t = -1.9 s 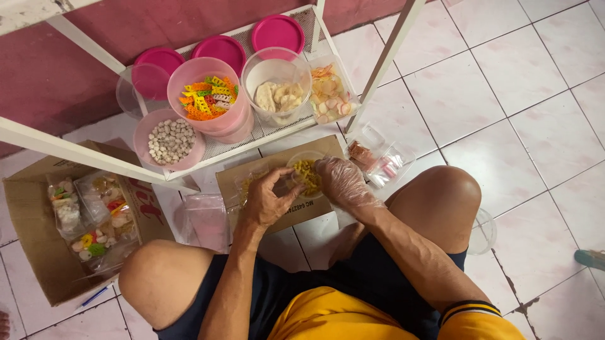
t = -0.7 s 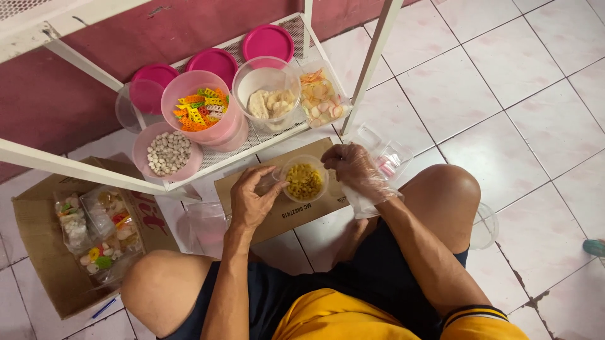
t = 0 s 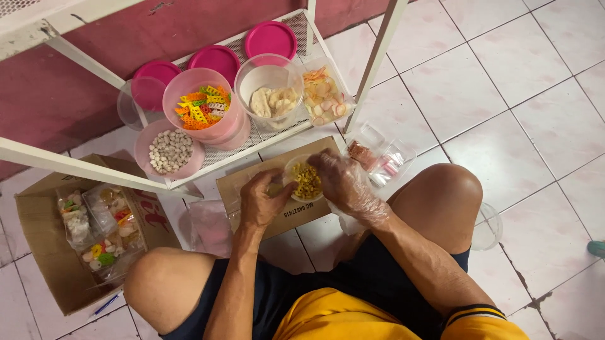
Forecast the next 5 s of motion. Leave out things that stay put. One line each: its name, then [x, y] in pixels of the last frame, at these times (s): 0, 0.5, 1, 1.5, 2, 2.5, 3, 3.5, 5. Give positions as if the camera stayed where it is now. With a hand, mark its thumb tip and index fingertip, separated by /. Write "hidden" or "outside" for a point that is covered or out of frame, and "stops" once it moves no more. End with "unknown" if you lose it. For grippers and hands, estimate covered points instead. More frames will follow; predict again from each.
small clear plastic bag of yellow macaroni: [282, 183] [273, 177] [269, 180] [269, 180] [266, 180] [283, 181] [292, 179] [292, 173] [268, 178]
left hand: [295, 182]/[282, 168] [290, 176]/[280, 164] [289, 180]/[276, 165] [291, 180]/[280, 165] [286, 178]/[275, 165] [302, 180]/[288, 165] [306, 174]/[295, 163] [305, 182]/[294, 158] [292, 179]/[275, 154]
right hand: [316, 165]/[310, 163] [318, 164]/[311, 163] [309, 167]/[309, 167] [319, 163]/[316, 161] [323, 158]/[322, 154] [311, 161]/[310, 158] [301, 171]/[301, 165] [309, 162]/[308, 157] [307, 170]/[305, 171]

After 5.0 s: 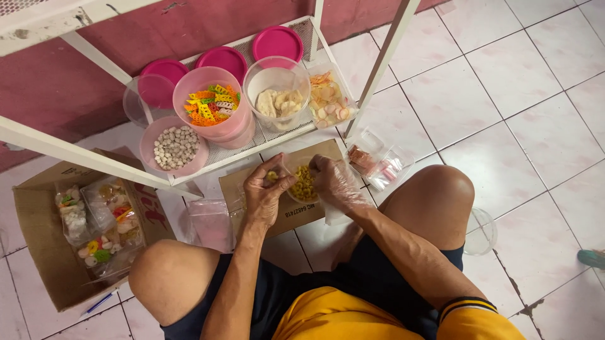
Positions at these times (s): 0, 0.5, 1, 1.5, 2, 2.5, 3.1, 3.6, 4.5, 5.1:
small clear plastic bag of yellow macaroni: [274, 176] [269, 174] [269, 174] [269, 175] [284, 179] [285, 175] [285, 177] [292, 175] stops
left hand: [298, 178]/[281, 153] [289, 173]/[274, 154] [290, 173]/[276, 156] [289, 174]/[278, 158] [308, 182]/[294, 162] [302, 182]/[286, 156] [292, 175]/[285, 155] [292, 173]/[285, 156] [286, 172]/[288, 161] [295, 176]/[287, 157]
right hand: [311, 170]/[309, 171] [311, 172]/[309, 169] [309, 173]/[308, 170] [323, 166]/[323, 159] [333, 154]/[332, 146] [323, 155]/[321, 151] [320, 157]/[320, 150] [312, 160]/[311, 153] stops

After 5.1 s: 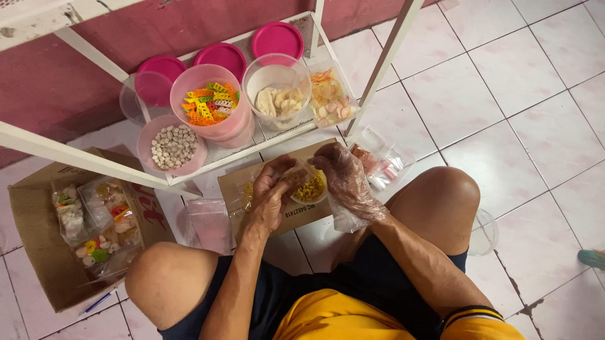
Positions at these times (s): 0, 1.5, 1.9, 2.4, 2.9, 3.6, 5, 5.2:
small clear plastic bag of yellow macaroni: [296, 177] [292, 177] [293, 177] [293, 176] [292, 176] [293, 177] [282, 173] [280, 174]
left hand: [296, 178]/[288, 158] [287, 175]/[285, 158] [293, 176]/[289, 162] [285, 171]/[288, 162] [284, 171]/[289, 162] [284, 174]/[291, 162] [298, 181]/[282, 155] [298, 182]/[281, 154]
right hand: [315, 158]/[312, 156] [317, 155]/[316, 152] [317, 153]/[315, 151] [320, 152]/[317, 150] [323, 152]/[320, 149] [320, 154]/[316, 151] [326, 155]/[327, 152] [313, 161]/[313, 156]

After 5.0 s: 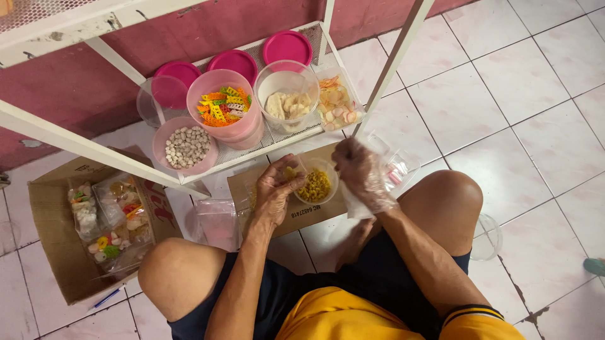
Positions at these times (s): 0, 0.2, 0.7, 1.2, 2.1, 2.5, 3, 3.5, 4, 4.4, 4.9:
left hand: [305, 181]/[290, 155] [305, 182]/[289, 155] [302, 180]/[286, 157] [298, 178]/[283, 157] [303, 179]/[290, 156] [305, 179]/[293, 159] [318, 185]/[306, 160] [303, 172]/[298, 157] [302, 172]/[296, 160] [298, 170]/[296, 162] [293, 169]/[296, 160]
right hand: [332, 156]/[334, 153] [319, 162]/[320, 158] [313, 175]/[312, 170] [321, 170]/[320, 164] [336, 162]/[336, 157] [340, 154]/[342, 148] [327, 158]/[326, 155] [334, 154]/[331, 148] [331, 151]/[329, 145] stops

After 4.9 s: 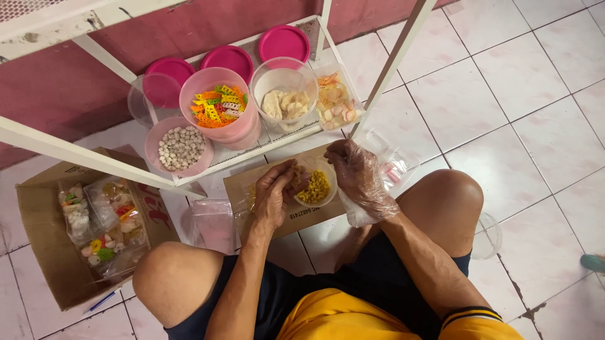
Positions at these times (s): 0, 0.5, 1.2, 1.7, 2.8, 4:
small clear plastic bag of yellow macaroni: [297, 177] [293, 176] [293, 172] [292, 171] [283, 173] [277, 174]
left hand: [292, 170]/[294, 160] [288, 165]/[290, 160] [287, 176]/[289, 157] [293, 184]/[289, 157] [301, 180]/[284, 156] [299, 182]/[281, 158]
right hand: [327, 153]/[325, 149] [325, 154]/[323, 151] [350, 136]/[353, 127] [356, 135]/[360, 128] [322, 166]/[321, 166] [313, 170]/[308, 169]

